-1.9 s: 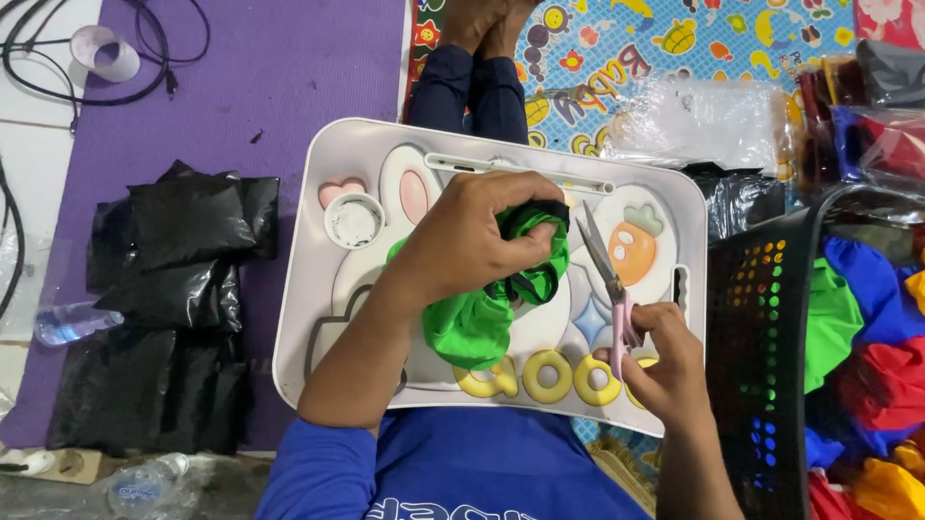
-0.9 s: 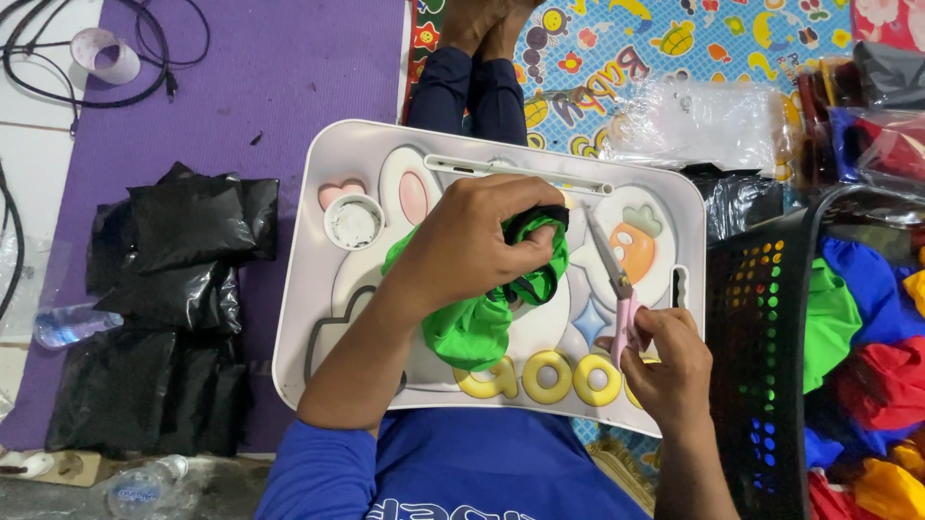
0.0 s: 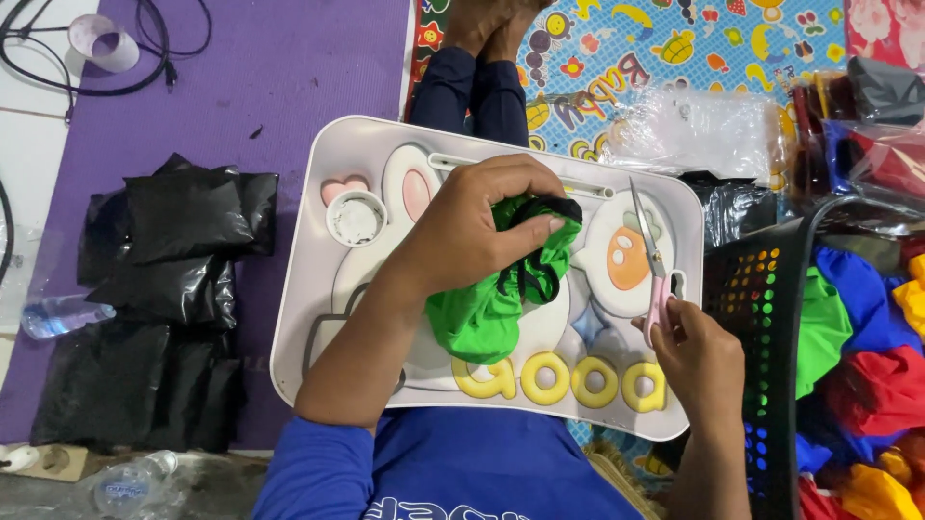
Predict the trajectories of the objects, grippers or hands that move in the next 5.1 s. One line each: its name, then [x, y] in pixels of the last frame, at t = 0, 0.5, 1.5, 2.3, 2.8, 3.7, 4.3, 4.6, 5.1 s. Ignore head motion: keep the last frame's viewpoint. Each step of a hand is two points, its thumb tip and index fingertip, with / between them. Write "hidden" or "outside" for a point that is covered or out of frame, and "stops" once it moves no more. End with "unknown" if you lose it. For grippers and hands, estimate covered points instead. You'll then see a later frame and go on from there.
green garment with black trim: [497, 289] [497, 292] [516, 276] [579, 176] [542, 225] [559, 231] [518, 215] [511, 231] [548, 228]
pink-handled scissors: [656, 267] [646, 284] hidden [645, 275] stops
left hand: [551, 226]/[569, 205] [554, 207]/[569, 205] [558, 201]/[575, 188] [517, 173]/[530, 172] [472, 147]/[477, 175] [542, 187]/[555, 180] [420, 137]/[420, 130] [468, 163]/[464, 152] [480, 150]/[479, 178]
right hand: [657, 324]/[669, 308] [655, 329]/[666, 316] [562, 215]/[577, 189] [642, 168]/[654, 142] [655, 193]/[639, 192] [593, 185]/[584, 185] [610, 183]/[613, 165] [533, 217]/[551, 183] [654, 166]/[652, 167]

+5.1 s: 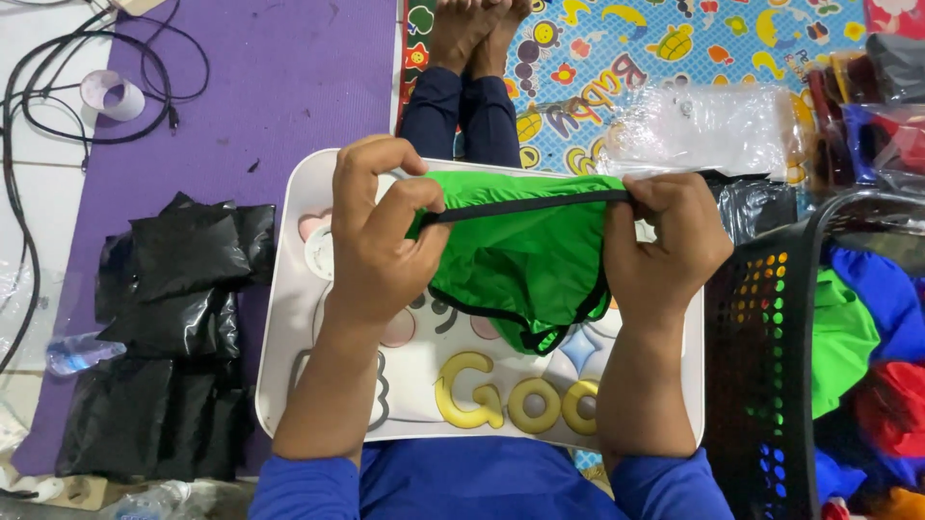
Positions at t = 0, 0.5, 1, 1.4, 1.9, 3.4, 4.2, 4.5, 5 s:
green garment with black trim: [517, 253] [522, 206] [514, 231] [521, 218] [524, 235] [547, 211] [524, 218] [531, 222] [548, 241]
left hand: [441, 181]/[435, 212] [392, 177]/[373, 143] [333, 179]/[349, 181] [433, 193]/[425, 186] [477, 224]/[481, 212] [450, 222]/[460, 199] [399, 192]/[396, 181] [420, 197]/[429, 177] [425, 203]/[441, 211]
right hand: [634, 181]/[630, 184] [664, 213]/[677, 180] [703, 185]/[695, 186] [623, 193]/[636, 171] [585, 195]/[596, 197] [688, 221]/[727, 229] [665, 212]/[683, 205] [663, 205]/[669, 191] [706, 207]/[692, 199]

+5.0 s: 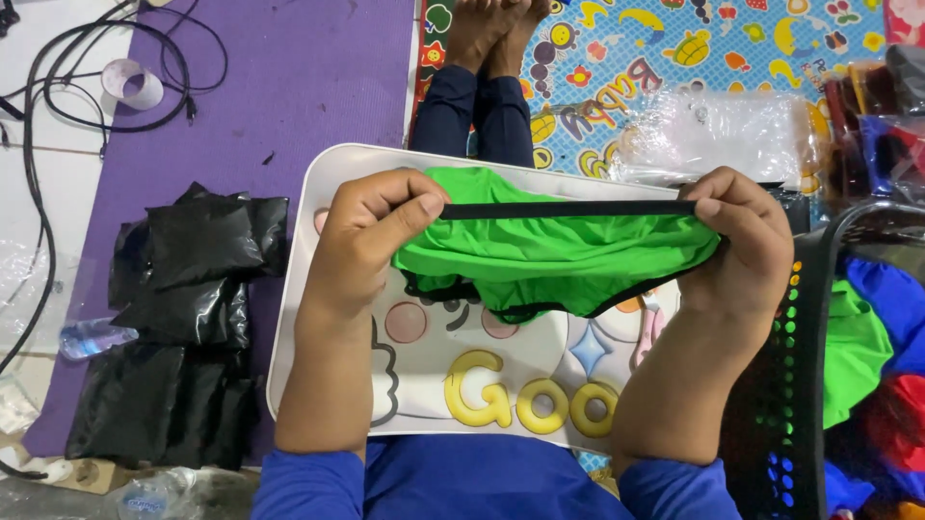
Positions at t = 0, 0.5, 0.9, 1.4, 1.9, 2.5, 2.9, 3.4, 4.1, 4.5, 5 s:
green garment with black trim: [552, 243] [552, 248] [532, 238] [535, 230] [546, 220] [547, 227] [521, 232] [519, 235] [525, 259] stops
left hand: [429, 204]/[445, 212] [467, 223]/[478, 200] [502, 220]/[499, 198] [467, 203]/[460, 194] [438, 196]/[416, 191] [479, 254]/[451, 202] [468, 256]/[483, 209] [510, 259]/[521, 230] [523, 262]/[546, 222] [524, 241]/[527, 221] [533, 252]/[537, 234]
right hand: [713, 210]/[699, 202] [689, 199]/[701, 186] [561, 242]/[624, 195] [644, 198]/[648, 211] [717, 182]/[720, 207] [679, 179]/[692, 183] [587, 221]/[643, 181] [558, 257]/[570, 223] [554, 232]/[572, 214] [537, 265]/[549, 233] [556, 255]/[553, 239]

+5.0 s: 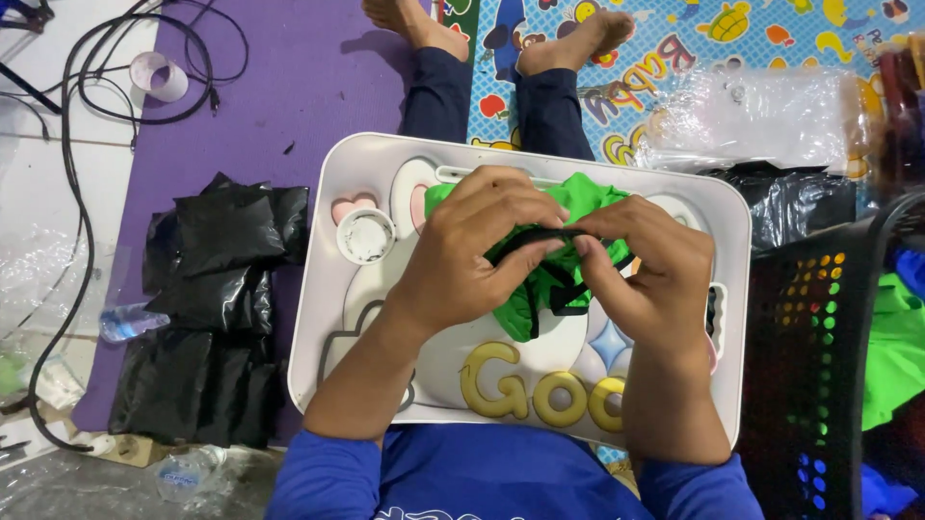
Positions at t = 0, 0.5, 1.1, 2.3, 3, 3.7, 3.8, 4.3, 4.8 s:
green garment with black trim: [546, 260] [548, 259] [556, 259] [570, 251] [570, 261] stops
pink-handled scissors: [670, 303] [670, 303] [670, 303] [683, 291] [635, 320] [606, 307] [609, 306] [611, 307] [634, 307]
left hand: [553, 247]/[557, 229] [544, 239]/[550, 224] [548, 232]/[546, 212] [554, 224]/[555, 200] [580, 235]/[577, 213] [584, 238]/[572, 212] [585, 238]/[573, 212] [587, 241]/[575, 214] [584, 244]/[564, 212]
right hand: [580, 250]/[577, 233] [578, 253]/[576, 238] [732, 219]/[747, 208] [674, 354]/[693, 347] [642, 412]/[619, 361] [584, 386]/[606, 342] [583, 383]/[607, 343] [595, 373]/[613, 342] [604, 386]/[632, 341]

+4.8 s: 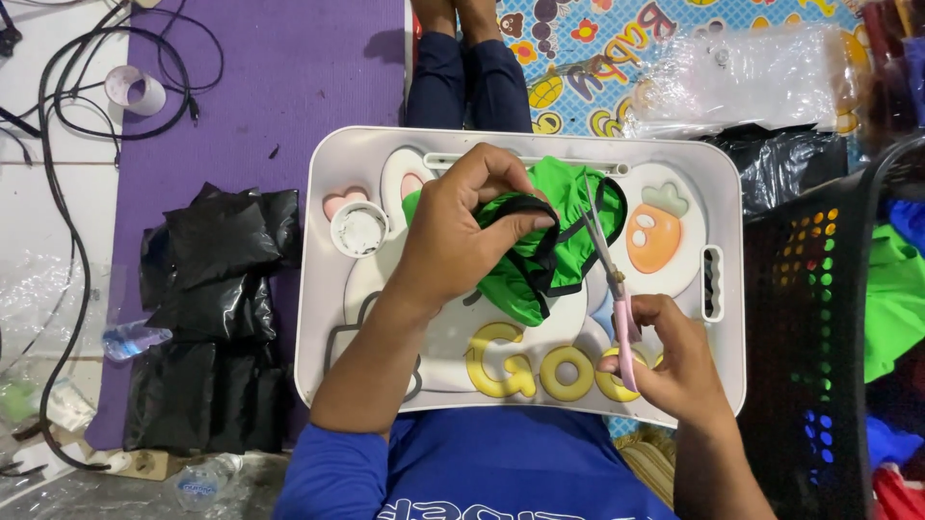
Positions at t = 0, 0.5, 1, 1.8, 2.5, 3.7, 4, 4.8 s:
pink-handled scissors: [616, 282] [612, 290] [612, 290] [620, 287] [615, 294] [620, 295] [622, 294] [634, 293]
left hand: [553, 221]/[530, 191] [554, 234]/[537, 204] [552, 234]/[537, 208] [550, 231]/[536, 211] [550, 239]/[549, 223] [529, 225]/[535, 208] [533, 226]/[536, 215] [515, 219]/[527, 199]
right hand: [595, 364]/[620, 317] [614, 362]/[627, 318] [617, 357]/[628, 317] [620, 366]/[630, 322] [620, 362]/[629, 320] [614, 383]/[629, 338] [616, 378]/[632, 338] [621, 377]/[637, 336]

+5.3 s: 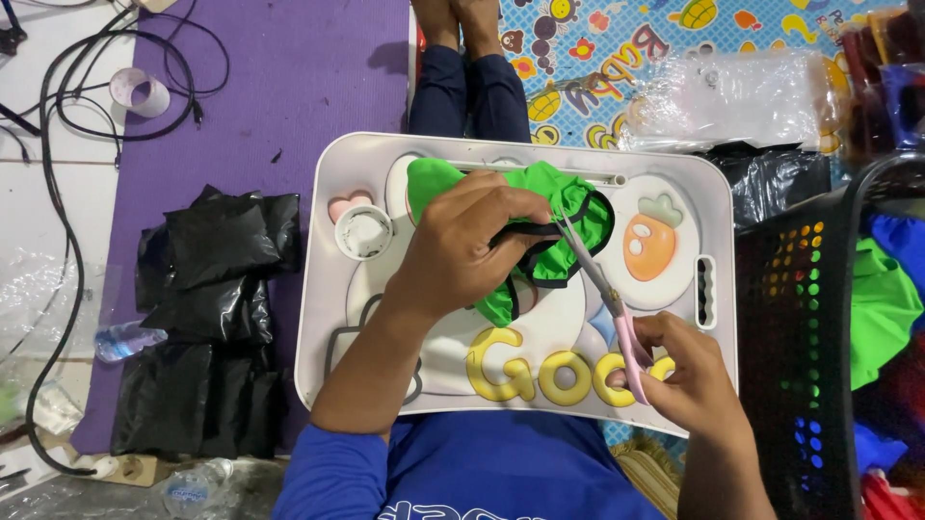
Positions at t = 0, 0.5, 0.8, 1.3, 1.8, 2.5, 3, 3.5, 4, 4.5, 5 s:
green garment with black trim: [535, 240] [535, 239] [531, 242] [528, 251] [528, 252] [527, 253] [526, 253] [528, 257] [524, 258] [520, 263] [526, 253]
pink-handled scissors: [611, 300] [620, 297] [632, 293] [608, 299] [607, 299] [603, 300] [593, 298] [596, 302] [629, 298] [629, 291] [678, 264]
left hand: [536, 233]/[541, 219] [535, 234]/[538, 217] [535, 229]/[534, 210] [535, 237]/[537, 220] [533, 240]/[535, 223] [539, 233]/[531, 215] [540, 234]/[532, 216] [535, 237]/[534, 219] [535, 243]/[531, 222] [552, 243]/[550, 205] [516, 198]/[518, 189]
right hand: [604, 384]/[623, 349] [609, 370]/[626, 342] [616, 379]/[632, 329] [598, 384]/[618, 338] [601, 381]/[617, 340] [589, 385]/[606, 338] [580, 382]/[597, 338] [586, 384]/[599, 340] [611, 382]/[630, 340] [611, 352]/[631, 325] [690, 313]/[705, 309]

